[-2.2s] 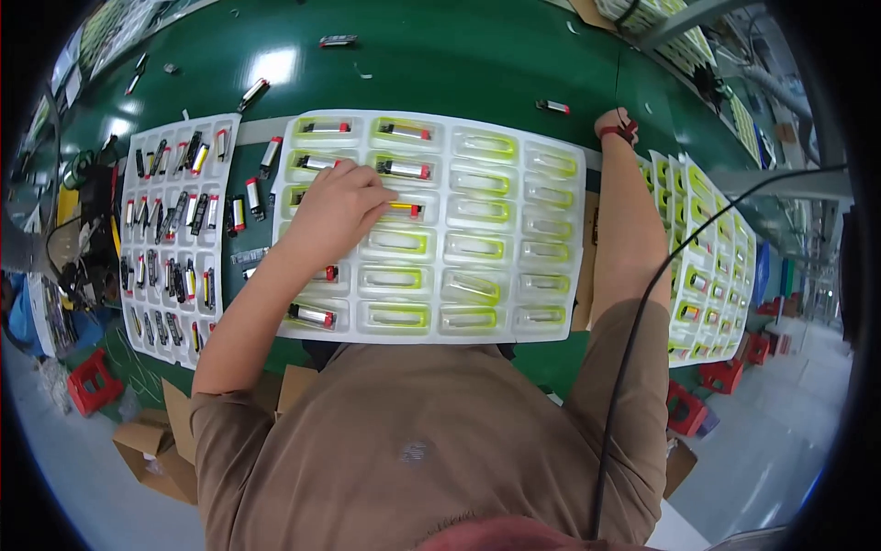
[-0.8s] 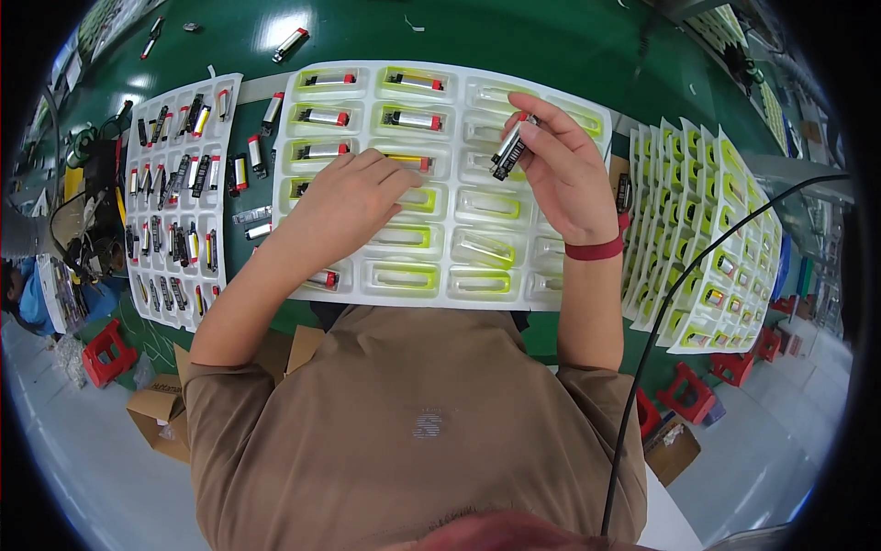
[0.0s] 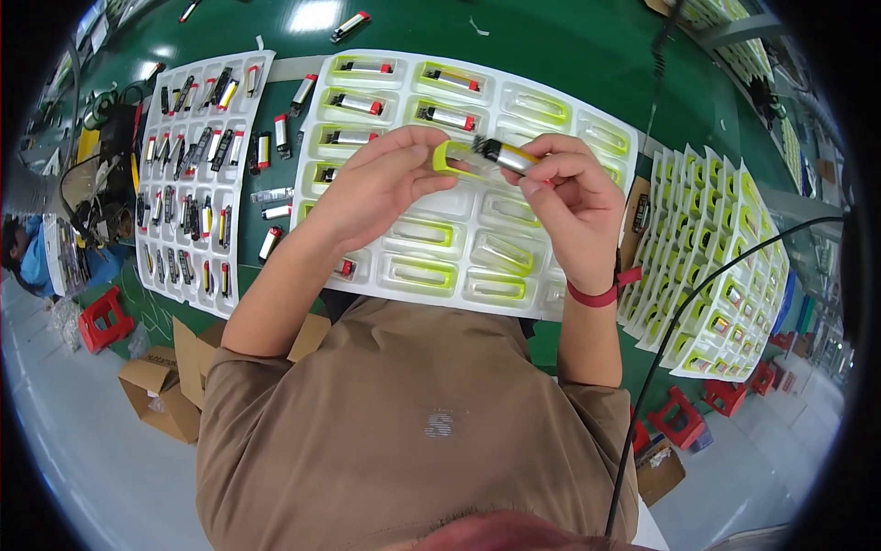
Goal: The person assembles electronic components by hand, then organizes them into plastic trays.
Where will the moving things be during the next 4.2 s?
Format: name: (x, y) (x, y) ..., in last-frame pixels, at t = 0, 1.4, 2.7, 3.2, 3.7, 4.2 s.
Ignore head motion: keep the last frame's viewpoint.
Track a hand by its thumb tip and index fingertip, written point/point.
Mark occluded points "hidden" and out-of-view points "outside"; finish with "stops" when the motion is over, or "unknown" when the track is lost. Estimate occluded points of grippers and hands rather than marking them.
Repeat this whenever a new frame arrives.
yellow-green clear plastic casing: (463, 160) (473, 176) (434, 196) stops
yellow-green clear plastic casing: (420, 233) (420, 233) (420, 233) (435, 213) (465, 184) (473, 187)
battery module with red cap: (507, 154) (476, 170) (434, 194) stops
battery module with red cap: hidden hidden (558, 167) (549, 167) (519, 178) (477, 187)
left hand: (418, 144)/(444, 136) (457, 179)/(478, 157) (402, 208)/(413, 196) (425, 238)/(415, 215) (427, 179)/(448, 141) (449, 173)/(476, 163)
right hand: (529, 184)/(529, 173) (500, 192)/(490, 174) (456, 199)/(459, 190) (561, 183)/(556, 164) (529, 204)/(534, 177) (515, 218)/(499, 194)

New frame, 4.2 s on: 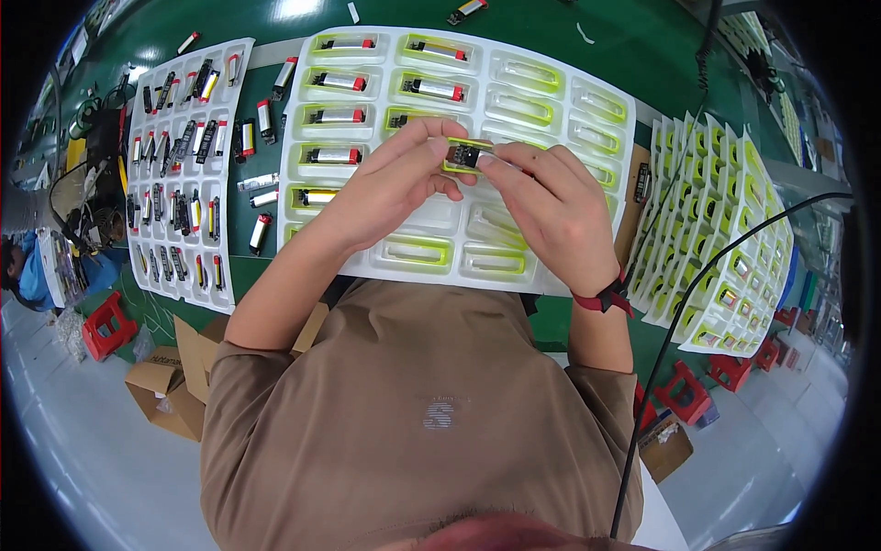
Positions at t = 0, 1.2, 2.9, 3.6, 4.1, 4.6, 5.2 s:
yellow-green clear plastic casing: (465, 156) (471, 164) (425, 225) stops
yellow-green clear plastic casing: (414, 252) (414, 252) (414, 252) (414, 252) (391, 164) (441, 136) (458, 152)
battery module with red cap: (469, 157) (471, 167) (426, 225) stops
battery module with red cap: (468, 10) (468, 10) (468, 10) (561, 55) (524, 151) (557, 175) (490, 174)
battery module with red cap: outside outside (618, 28) hidden hidden (516, 217) (516, 217)
left hand: (439, 144)/(468, 133) (437, 173)/(459, 149) (389, 220)/(409, 207) (402, 268)/(405, 258) (396, 176)/(405, 155) (450, 147)/(443, 113) (432, 135)/(464, 126)
right hand: (512, 188)/(493, 163) (497, 183)/(497, 153) (624, 27)/(621, 14) (576, 17)/(580, 17) (535, 153)/(540, 139) (530, 194)/(537, 153) (508, 190)/(520, 154)

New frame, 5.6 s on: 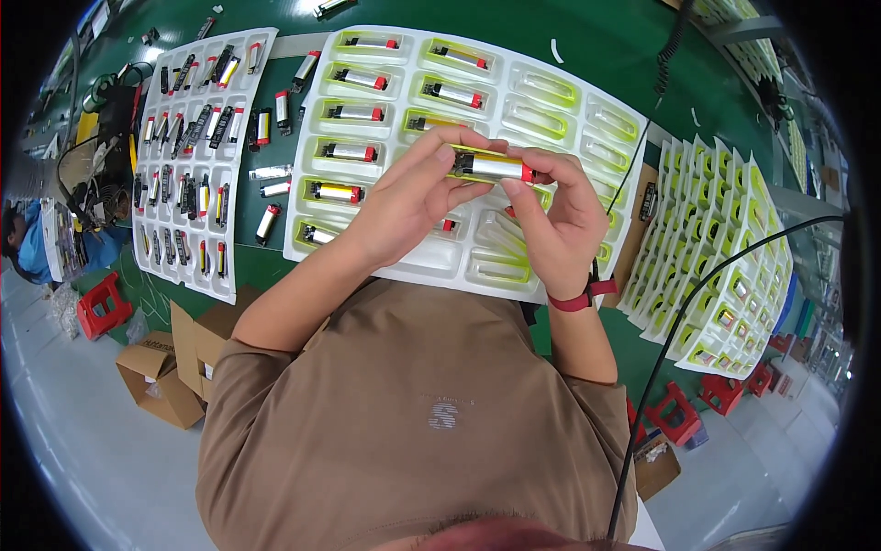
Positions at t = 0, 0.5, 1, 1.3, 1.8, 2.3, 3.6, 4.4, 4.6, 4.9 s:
yellow-green clear plastic casing: (485, 165) (479, 167) (475, 168) (479, 158) (495, 144) (496, 136) (452, 156) (477, 179) (487, 174) (509, 168)
battery module with red cap: (493, 167) (485, 168) (476, 168) (478, 159) (500, 145) (509, 147) (656, 166) hidden hidden hidden
battery module with red cap: (523, 220) (523, 220) (523, 220) (523, 220) (523, 220) (523, 220) (523, 220) (519, 216) (567, 210) (530, 177)
left hand: (444, 143)/(485, 138) (463, 168)/(483, 143) (472, 174)/(488, 144) (465, 163)/(486, 129) (475, 167)/(495, 129) (479, 162)/(492, 126) (409, 142)/(447, 131) (439, 164)/(467, 152) (447, 160)/(477, 146) (466, 154)/(499, 141)
right hand: (509, 186)/(523, 158) (495, 192)/(506, 172) (500, 188)/(506, 151) (505, 183)/(521, 149) (516, 174)/(538, 148) (537, 160)/(548, 149) (657, 184)/(662, 180) (516, 222)/(524, 207) (553, 217)/(554, 193) (561, 192)/(566, 167)

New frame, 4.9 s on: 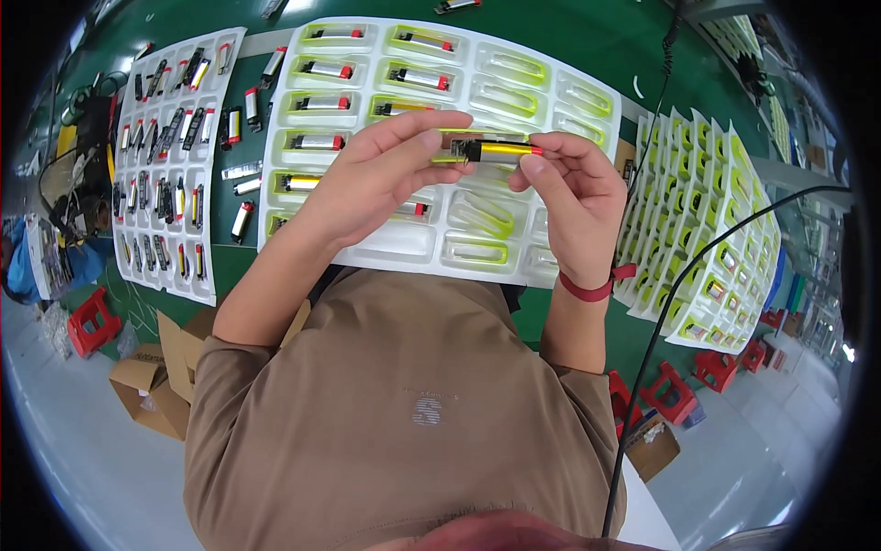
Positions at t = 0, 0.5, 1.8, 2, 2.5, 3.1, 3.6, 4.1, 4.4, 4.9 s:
yellow-green clear plastic casing: (475, 146) (468, 146) (473, 137) (470, 131) (473, 160) (398, 248) (399, 241) stops
yellow-green clear plastic casing: (512, 65) (512, 65) (512, 65) (512, 65) (512, 65) (512, 65) (512, 65) (519, 68) (540, 52) (458, 83)
battery module with red cap: (496, 152) (474, 144) (472, 138) (469, 132) (473, 160) (401, 253) (398, 241) stops
battery module with red cap: (458, 4) (458, 4) (458, 4) (458, 4) (458, 4) (458, 4) (576, 36) (609, 18) (641, 68) (574, 89)
left hand: (430, 134)/(464, 120) (435, 134)/(469, 124) (450, 151)/(466, 132) (439, 151)/(457, 135) (431, 181)/(455, 158) (373, 250)/(380, 233) (376, 245)/(378, 231) (506, 86)/(514, 74) (529, 58)/(524, 52) (487, 86)/(471, 57)
right hand: (530, 166)/(534, 140) (503, 155)/(508, 134) (505, 151)/(509, 121) (500, 145)/(500, 116) (489, 177)/(491, 153) (485, 231)/(492, 208) (576, 31)/(568, 18) (597, 42)/(600, 24) (597, 98)/(605, 77) (536, 131)/(546, 104)

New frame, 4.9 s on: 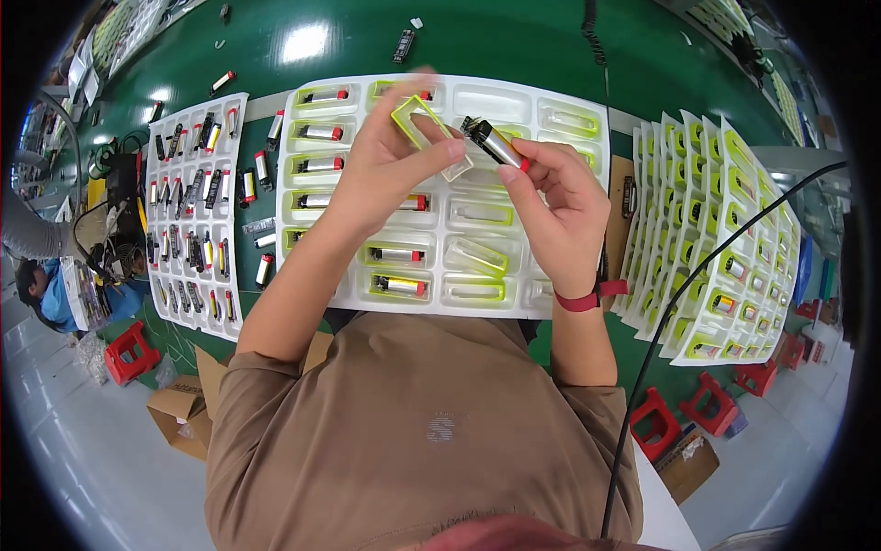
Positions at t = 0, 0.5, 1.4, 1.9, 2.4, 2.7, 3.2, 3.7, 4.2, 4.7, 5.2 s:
yellow-green clear plastic casing: (431, 136) (458, 168) (467, 174) (469, 167) (476, 135) (495, 89) (484, 101) stops
yellow-green clear plastic casing: (491, 139) (491, 139) (491, 139) (491, 139) (491, 139) (491, 139) (453, 109) (432, 146) (453, 154) stops
battery module with red cap: (496, 143) (458, 169) (465, 169) (468, 169) (476, 137) (497, 89) (484, 101) stops
battery module with red cap: (403, 45) (403, 45) (403, 45) (403, 45) (403, 45) (403, 45) (510, 45) (500, 124) (440, 164) (435, 157) (446, 150)
left hand: (453, 138)/(437, 110) (421, 144)/(453, 145) (452, 170)/(473, 155) (431, 181)/(456, 155) (445, 151)/(468, 126) (469, 111)/(473, 97) (442, 136)/(443, 112) (413, 147)/(433, 129) (414, 144)/(448, 128) (408, 134)/(454, 126) (409, 129)/(450, 122)
right hand: (508, 174)/(514, 144) (501, 192)/(495, 169) (501, 195)/(495, 170) (496, 183)/(500, 159) (498, 149)/(505, 126) (514, 87)/(514, 78) (500, 49)/(515, 38) (532, 117)/(497, 77) (492, 150)/(503, 123) (490, 145)/(500, 129) (505, 141)/(517, 125)

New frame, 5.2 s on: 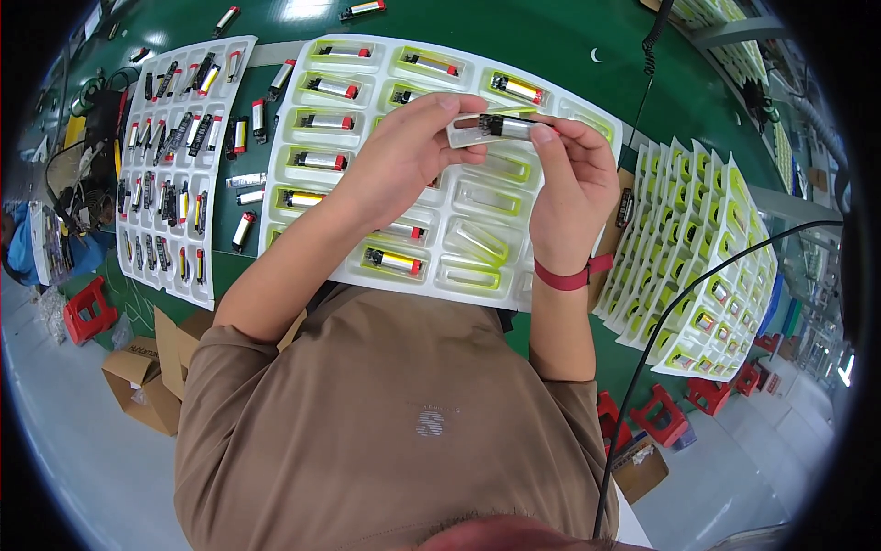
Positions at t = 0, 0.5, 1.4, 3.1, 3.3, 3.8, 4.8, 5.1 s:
yellow-green clear plastic casing: (485, 127) (488, 169) (481, 139) (510, 119) stops
yellow-green clear plastic casing: (500, 167) (500, 167) (500, 167) (500, 167) (518, 143) (447, 110) (470, 149) (470, 149)
battery module with red cap: (508, 127) (523, 149) (486, 140) (512, 120) stops
battery module with red cap: (363, 10) (363, 10) (363, 10) (363, 10) (476, 26) (549, 59) (477, 152) (478, 148)
left hand: (443, 99)/(483, 101) (470, 152)/(490, 121) (444, 116)/(482, 109) (491, 168)/(502, 159) (482, 158)/(513, 111) (409, 110)/(421, 81) (447, 144)/(479, 126) (457, 153)/(472, 132)
right hand: (539, 132)/(552, 119) (539, 131)/(553, 108) (520, 149)/(523, 126) (532, 81)/(531, 63) (482, 29)/(461, 14) (528, 88)/(522, 65) (510, 174)/(487, 150) (507, 173)/(492, 154)

